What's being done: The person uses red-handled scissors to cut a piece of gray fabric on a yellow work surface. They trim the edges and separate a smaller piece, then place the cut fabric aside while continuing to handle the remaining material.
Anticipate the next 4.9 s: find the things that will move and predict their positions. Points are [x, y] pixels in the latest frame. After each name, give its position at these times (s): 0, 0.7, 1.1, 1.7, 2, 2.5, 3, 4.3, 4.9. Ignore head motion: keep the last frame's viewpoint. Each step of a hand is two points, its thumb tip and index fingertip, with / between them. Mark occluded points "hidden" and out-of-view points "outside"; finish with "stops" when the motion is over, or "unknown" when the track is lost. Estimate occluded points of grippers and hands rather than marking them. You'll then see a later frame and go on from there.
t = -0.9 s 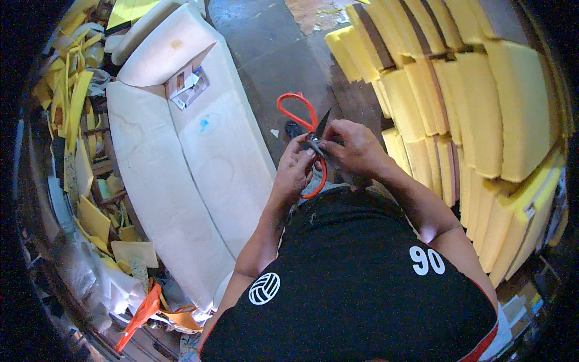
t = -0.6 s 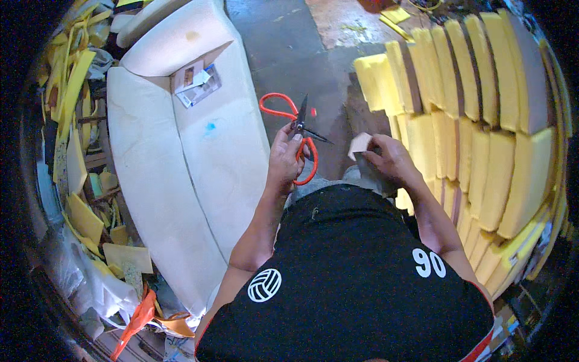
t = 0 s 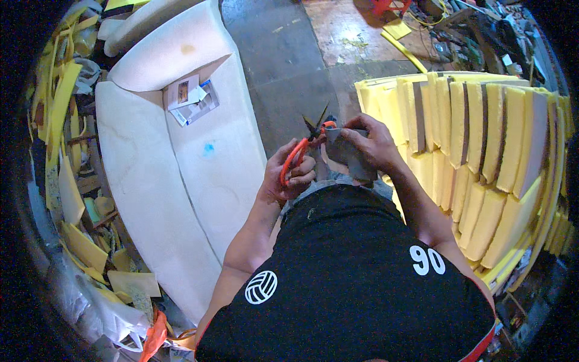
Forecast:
red-handled scissors: [313, 138] [332, 32] [332, 21] outside outside outside outside outside outside
piece of gray fabric: [349, 154] [371, 65] [383, 40] outside outside outside outside outside outside
left hand: [290, 141]/[318, 138] [326, 31]/[324, 37] [336, 19]/[336, 27] outside outside outside outside outside outside
right hand: [344, 133]/[346, 127] [351, 42]/[350, 51] [376, 26]/[375, 30] outside outside outside outside outside outside

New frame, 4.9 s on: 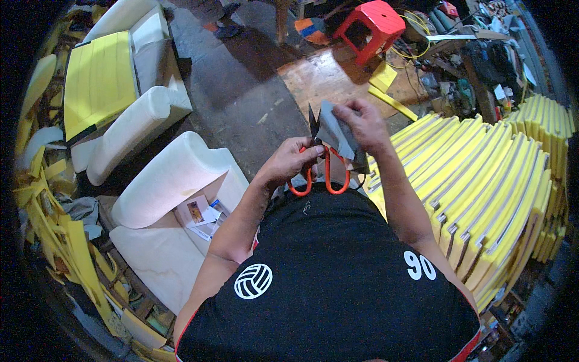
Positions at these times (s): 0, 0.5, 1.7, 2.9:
red-handled scissors: [317, 146] [329, 146] [337, 155] [318, 145]
piece of gray fabric: [339, 135] [345, 138] [351, 94] [335, 140]
left hand: [323, 149]/[321, 157] [334, 152]/[331, 159] [341, 160]/[337, 169] [330, 161]/[323, 146]
right hand: [336, 110]/[339, 113] [342, 113]/[336, 118] [363, 88]/[356, 89] [331, 139]/[327, 139]

